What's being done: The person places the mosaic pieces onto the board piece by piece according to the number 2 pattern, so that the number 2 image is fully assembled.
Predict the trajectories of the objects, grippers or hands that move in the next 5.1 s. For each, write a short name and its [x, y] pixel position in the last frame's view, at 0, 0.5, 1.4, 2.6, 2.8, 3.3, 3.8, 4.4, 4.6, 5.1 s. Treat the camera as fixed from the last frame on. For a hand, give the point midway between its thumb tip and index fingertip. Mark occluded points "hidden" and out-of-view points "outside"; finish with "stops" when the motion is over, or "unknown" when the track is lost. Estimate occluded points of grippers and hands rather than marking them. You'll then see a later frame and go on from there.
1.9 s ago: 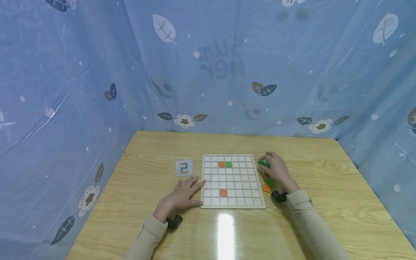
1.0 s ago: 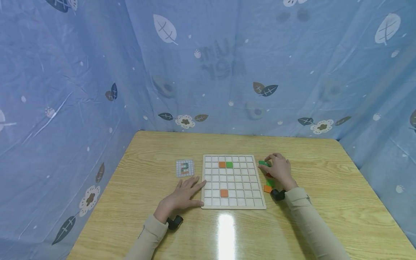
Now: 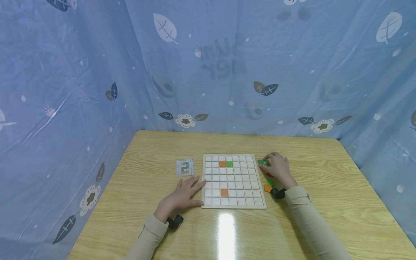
dark green quarter-circle tile: [262, 162] [262, 161] [253, 160] [242, 163] [240, 164] stops
right hand: [264, 164] [265, 162] [256, 161] [243, 163] [242, 164] [239, 165] [239, 165] [238, 165] [239, 165] [242, 165]

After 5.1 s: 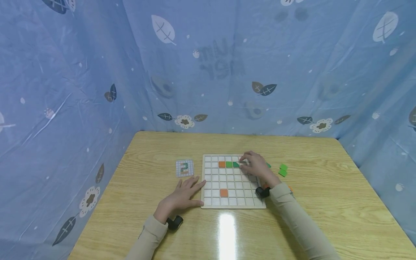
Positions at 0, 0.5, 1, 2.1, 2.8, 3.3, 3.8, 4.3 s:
right hand: [241, 165] [249, 164] [259, 162] [276, 164] [286, 167] stops

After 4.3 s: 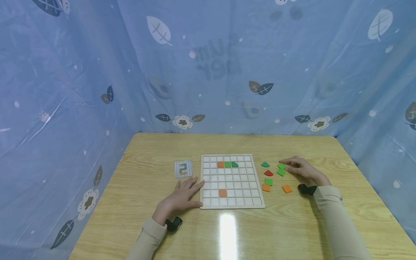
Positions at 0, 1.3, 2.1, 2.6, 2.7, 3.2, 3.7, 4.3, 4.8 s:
light green square tile: [281, 166] [281, 163] [276, 157] [269, 156] [267, 156] [258, 156] [252, 157] [247, 160] [244, 163]
right hand: [286, 165] [285, 162] [281, 156] [273, 156] [272, 156] [261, 156] [255, 158] [250, 161] [248, 164]

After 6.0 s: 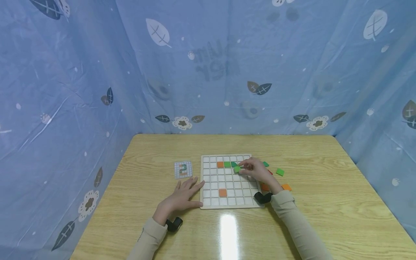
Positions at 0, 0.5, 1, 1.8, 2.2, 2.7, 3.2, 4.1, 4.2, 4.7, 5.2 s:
right hand: [240, 170] [238, 172] [238, 172] [247, 168] [253, 166] [261, 165] [266, 165] stops

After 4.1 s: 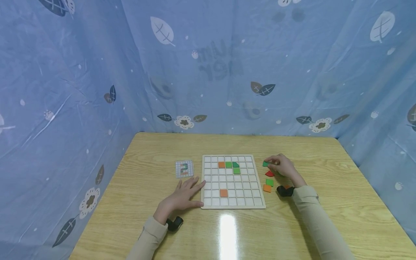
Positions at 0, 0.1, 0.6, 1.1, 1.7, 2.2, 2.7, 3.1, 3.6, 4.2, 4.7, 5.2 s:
dark green quarter-circle tile: [266, 164] [266, 164] [265, 164] [266, 164] [265, 164] [265, 164] [264, 163] [264, 163] [263, 163] [262, 163] [257, 164] [252, 166]
right hand: [269, 164] [268, 163] [268, 163] [268, 165] [269, 165] [268, 165] [267, 165] [267, 165] [267, 165] [265, 164] [259, 166] [255, 168]

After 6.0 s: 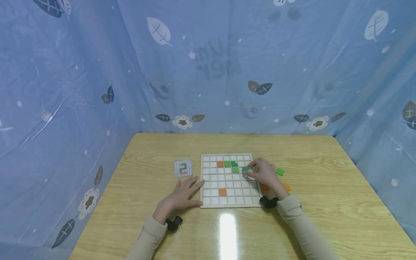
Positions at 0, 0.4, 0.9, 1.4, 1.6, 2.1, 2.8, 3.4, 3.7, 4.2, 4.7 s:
dark green quarter-circle tile: [246, 169] [243, 170] [239, 174] [237, 175] stops
right hand: [248, 171] [245, 173] [242, 177] [240, 178] [240, 178] [240, 178] [240, 178] [248, 175] [253, 173] [261, 172] [266, 172]

